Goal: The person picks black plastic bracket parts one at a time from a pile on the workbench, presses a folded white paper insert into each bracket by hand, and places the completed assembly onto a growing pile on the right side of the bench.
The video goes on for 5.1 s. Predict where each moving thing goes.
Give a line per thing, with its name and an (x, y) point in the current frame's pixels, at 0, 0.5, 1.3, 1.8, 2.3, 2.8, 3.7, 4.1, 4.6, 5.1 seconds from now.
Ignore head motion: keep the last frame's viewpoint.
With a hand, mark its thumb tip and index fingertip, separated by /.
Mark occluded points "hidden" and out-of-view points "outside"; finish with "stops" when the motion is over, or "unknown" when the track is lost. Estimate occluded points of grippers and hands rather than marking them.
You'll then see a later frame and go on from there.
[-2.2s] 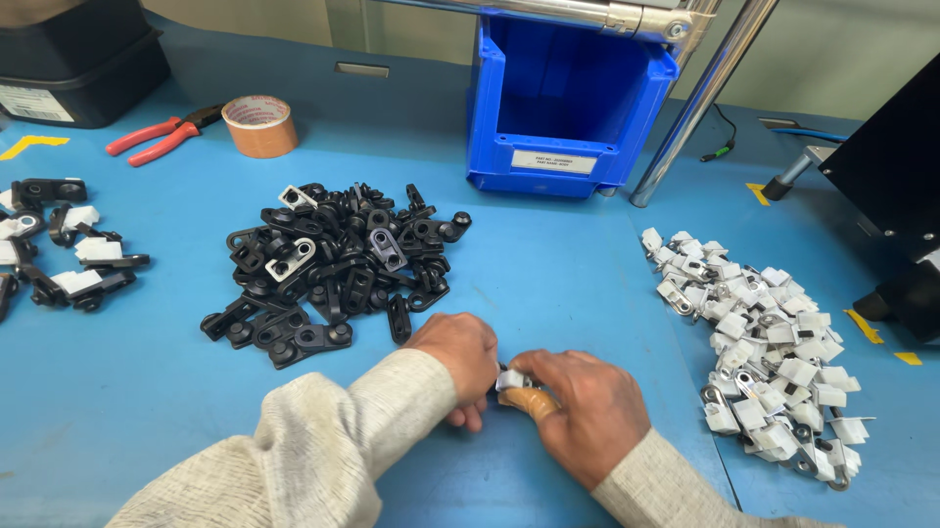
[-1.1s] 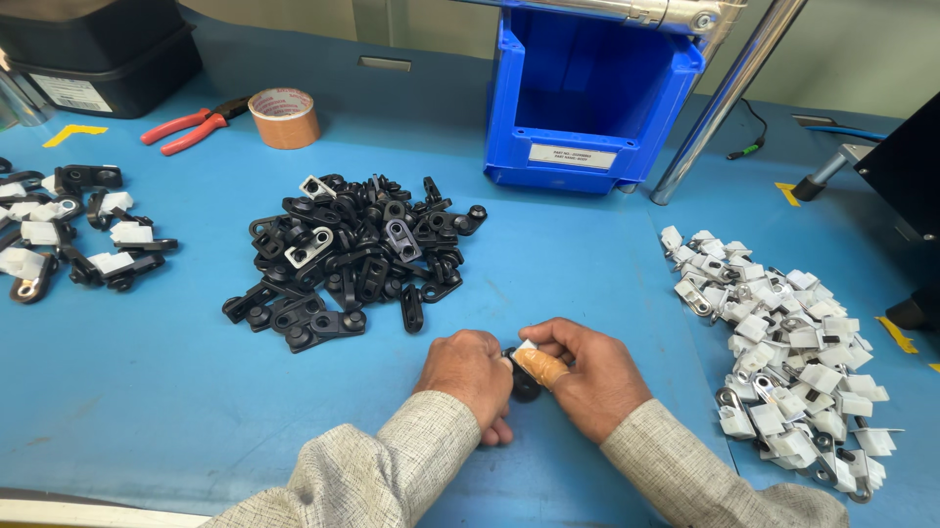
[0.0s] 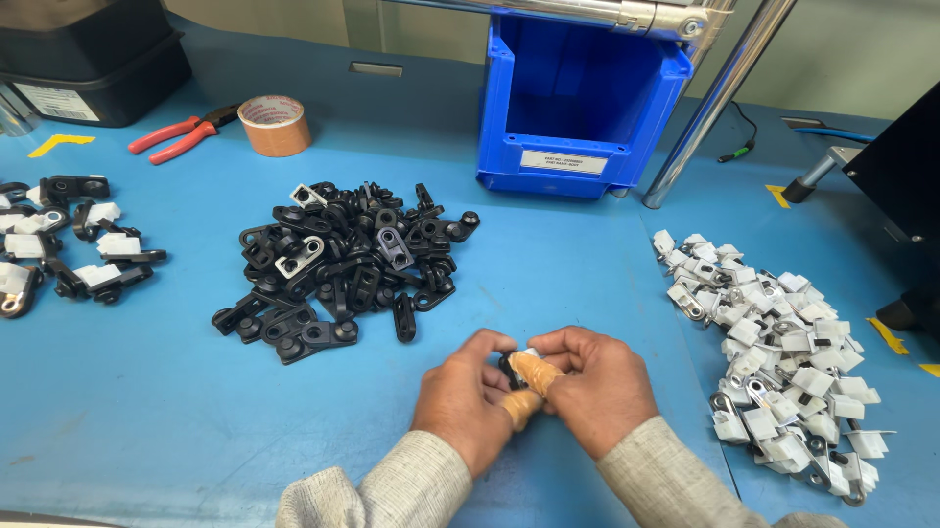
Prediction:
black plastic bracket: (513, 374) (520, 389) (524, 377) (520, 376) (521, 382) (521, 371) (534, 379) (538, 386) (547, 389) (539, 383)
white insert with metal plate: (524, 361) (519, 386) (522, 376) (520, 374) (531, 382) (526, 370) (538, 378) (541, 386) (548, 390) (542, 384)
left hand: (530, 403)/(516, 356) (528, 407)/(523, 369) (532, 400)/(531, 353) (527, 400)/(517, 361) (541, 403)/(519, 384) (516, 370)/(523, 378) (540, 386)/(535, 390) (546, 404)/(531, 391) (562, 408)/(539, 400) (553, 397)/(535, 393)
right hand: (533, 366)/(528, 354) (535, 371)/(533, 382) (550, 396)/(546, 389) (551, 390)/(544, 391) (549, 378)/(538, 389) (570, 348)/(550, 372) (556, 353)/(548, 374) (563, 351)/(553, 372) (568, 351)/(560, 373) (560, 353)/(554, 373)

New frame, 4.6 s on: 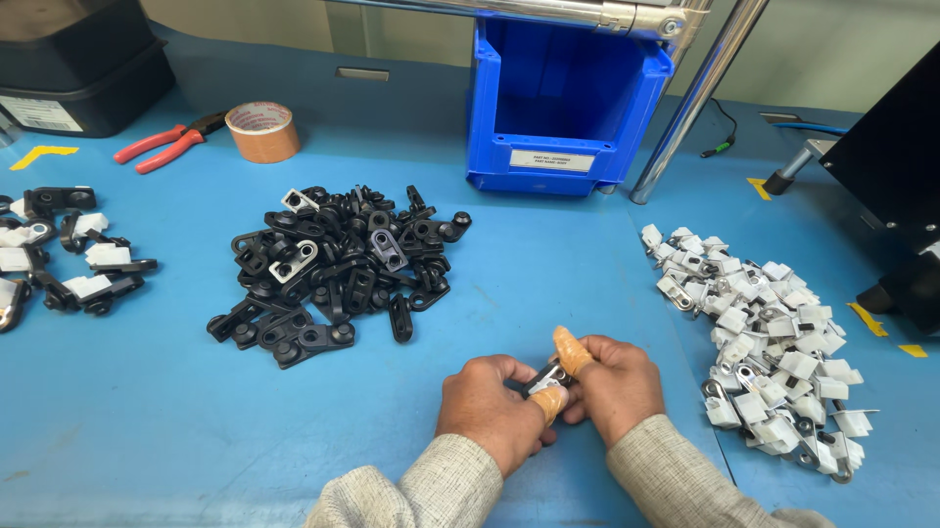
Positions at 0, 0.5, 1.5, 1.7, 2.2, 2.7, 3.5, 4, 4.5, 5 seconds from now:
black plastic bracket: (546, 380) (539, 374) (533, 366) (531, 368) (530, 363) (536, 366) (67, 234) hidden hidden hidden
white insert with metal plate: (548, 381) (541, 375) (534, 368) (537, 369) (530, 363) (537, 366) (67, 234) hidden hidden hidden
black plastic bracket: (401, 318) (401, 318) (401, 318) (401, 318) (401, 318) (401, 318) (401, 318) (401, 318) (398, 321) (469, 334)
white insert with metal plate: (720, 409) (720, 409) (720, 409) (720, 409) (720, 409) (720, 409) (722, 398) (592, 381) (600, 391) (600, 386)
left hand: (563, 396)/(540, 391) (553, 386)/(536, 384) (531, 370)/(528, 373) (542, 372)/(529, 375) (535, 359)/(526, 372) (530, 392)/(525, 368) (88, 263)/(53, 214) (382, 353)/(368, 306) (374, 322)/(409, 309) (466, 327)/(463, 319)
right hand: (566, 343)/(559, 365) (558, 345)/(552, 365) (564, 371)/(552, 363) (556, 360)/(552, 359) (553, 404)/(543, 368) (561, 378)/(552, 351) (711, 418)/(694, 383) (586, 400)/(583, 359) (589, 405)/(599, 369) (604, 403)/(612, 369)

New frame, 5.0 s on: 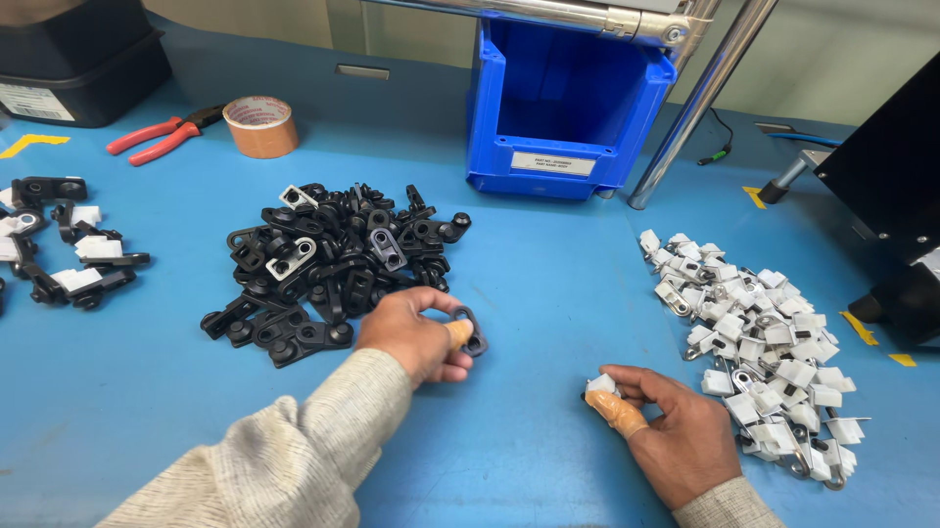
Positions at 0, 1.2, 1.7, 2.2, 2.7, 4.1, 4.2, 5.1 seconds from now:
black plastic bracket: (468, 333) (535, 377) (536, 388) (532, 399) stops
white insert with metal plate: (601, 387) (582, 367) (558, 382) (547, 395) (542, 390) (550, 378) (547, 380) (534, 400)
left hand: (466, 326)/(462, 318) (533, 372)/(517, 359) (530, 402)/(507, 417) (516, 391)/(517, 410) (522, 383)/(516, 396) (514, 398)/(512, 380) (519, 403)/(518, 374) (540, 418)/(528, 375)
right hand: (602, 405)/(610, 370) (581, 390)/(588, 360) (559, 407)/(564, 362) (569, 424)/(554, 382) (543, 408)/(546, 383) (547, 385)/(552, 358) (547, 385)/(549, 361) (552, 383)/(548, 394)

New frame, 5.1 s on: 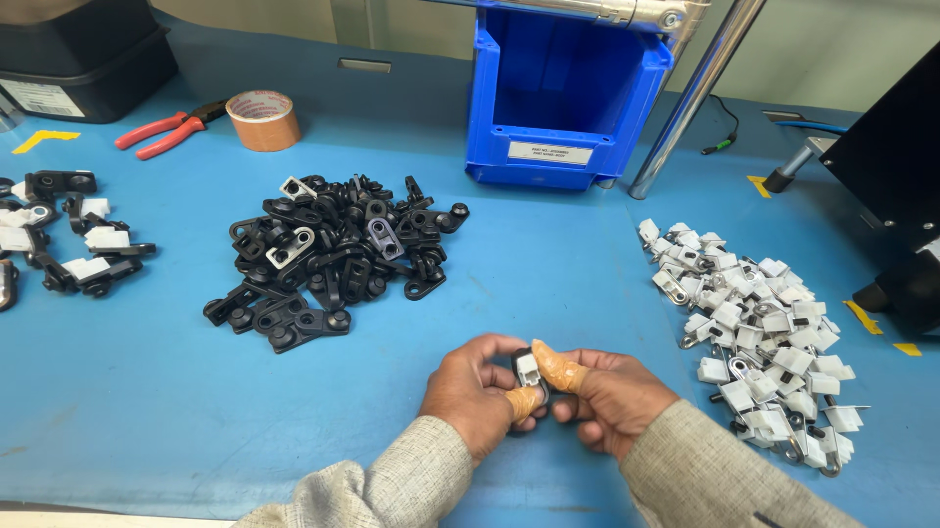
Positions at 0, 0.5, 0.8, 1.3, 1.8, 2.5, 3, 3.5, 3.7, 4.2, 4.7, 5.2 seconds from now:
black plastic bracket: (529, 375) (527, 373) (528, 372) (527, 374) (522, 367) (537, 375) (540, 378) (546, 375) (543, 375) (543, 364) (541, 357) (526, 363)
white insert with metal plate: (529, 373) (526, 370) (525, 369) (525, 372) (519, 363) (537, 377) (541, 382) (550, 376) (546, 378) (547, 366) (544, 359) (526, 363)
left hand: (537, 393)/(526, 354) (541, 388)/(530, 361) (539, 390)/(532, 355) (532, 385)/(523, 359) (534, 380)/(517, 360) (541, 378)/(535, 369) (546, 390)/(536, 381) (551, 379)/(541, 386) (554, 383)/(541, 384) (550, 371)/(543, 376) (541, 368)/(542, 372) (528, 356)/(525, 374)
right hand: (550, 361)/(547, 373) (563, 373)/(549, 354) (556, 390)/(553, 384) (567, 385)/(550, 381) (557, 373)/(546, 387) (557, 356)/(554, 362) (569, 364)/(561, 366) (575, 346)/(568, 371) (572, 362)/(560, 362) (565, 355)/(557, 364) (562, 355)/(553, 358) (542, 422)/(537, 368)

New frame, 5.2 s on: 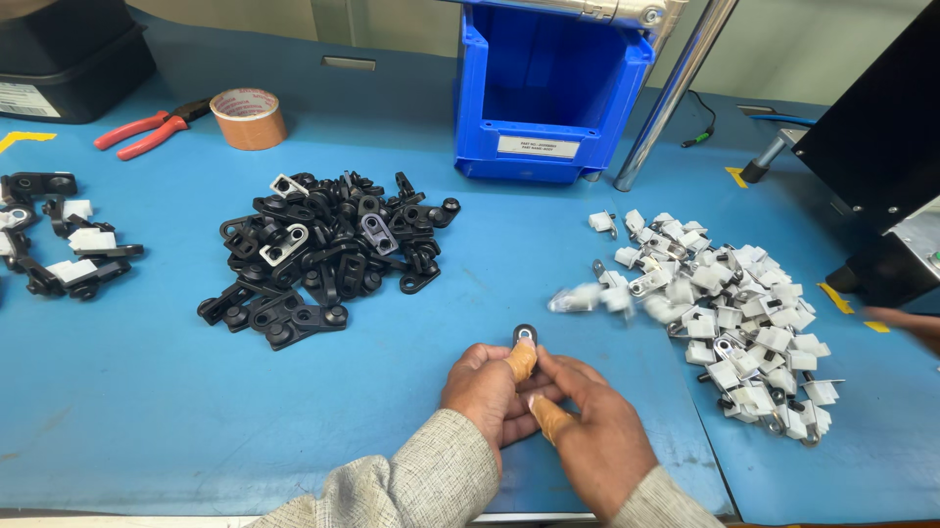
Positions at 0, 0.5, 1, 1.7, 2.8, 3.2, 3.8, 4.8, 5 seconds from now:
black plastic bracket: (524, 348) (540, 345) (526, 347) (500, 378) hidden hidden hidden hidden hidden
white insert with metal plate: (524, 348) (541, 345) (526, 346) (499, 372) hidden hidden hidden hidden hidden
black plastic bracket: (319, 315) (319, 315) (319, 315) (319, 315) (324, 315) (326, 310) (470, 334) (481, 356) (500, 363)
white insert with metal plate: hidden (561, 326) (561, 326) (561, 326) (568, 356) (576, 354) (595, 355) (559, 347) (551, 356)
left hand: (526, 341)/(523, 358) (541, 346)/(539, 356) (528, 336)/(527, 358) (492, 389)/(484, 368) (334, 332)/(316, 290) (343, 307)/(326, 305) (462, 345)/(459, 330) (475, 354)/(458, 351) (491, 354)/(478, 357)
right hand: (542, 403)/(535, 353) (558, 354)/(551, 358) (563, 395)/(542, 352) (552, 354)/(551, 338) (595, 371)/(556, 328) (583, 373)/(562, 337) (579, 382)/(580, 348) (559, 366)/(562, 330) (556, 372)/(558, 339)

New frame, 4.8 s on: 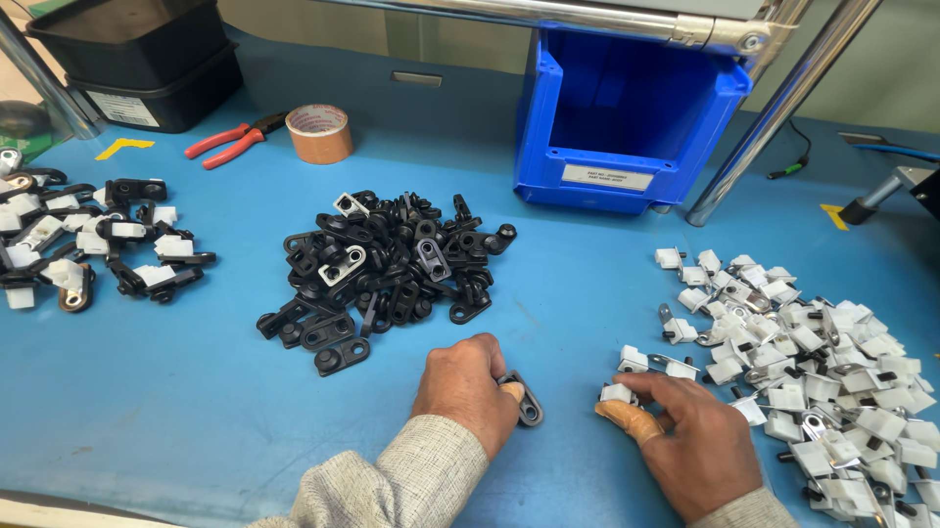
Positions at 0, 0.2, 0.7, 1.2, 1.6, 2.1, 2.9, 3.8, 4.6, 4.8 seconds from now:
black plastic bracket: (521, 400) (545, 412) (564, 417) (562, 421) (556, 425) (560, 424) (566, 423) (556, 414) (550, 403) (556, 419)
white insert with metal plate: (617, 395) (607, 406) (585, 404) (576, 416) (571, 420) (566, 414) (563, 393) (562, 392) (549, 399) (553, 411)
left hand: (514, 396)/(495, 390) (534, 398)/(518, 402) (543, 424)/(536, 417) (550, 423)/(546, 440) (545, 411)/(544, 438) (538, 411)/(537, 408) (556, 411)/(549, 433) (561, 422)/(548, 395) (564, 420)/(545, 381) (569, 435)/(559, 389)
right hand: (615, 417)/(621, 374) (611, 425)/(616, 384) (589, 426)/(595, 381) (594, 445)/(585, 397) (579, 441)/(579, 405) (562, 428)/(564, 395) (577, 404)/(558, 374) (568, 395)/(560, 374) (581, 388)/(571, 404) (572, 401)/(570, 414)

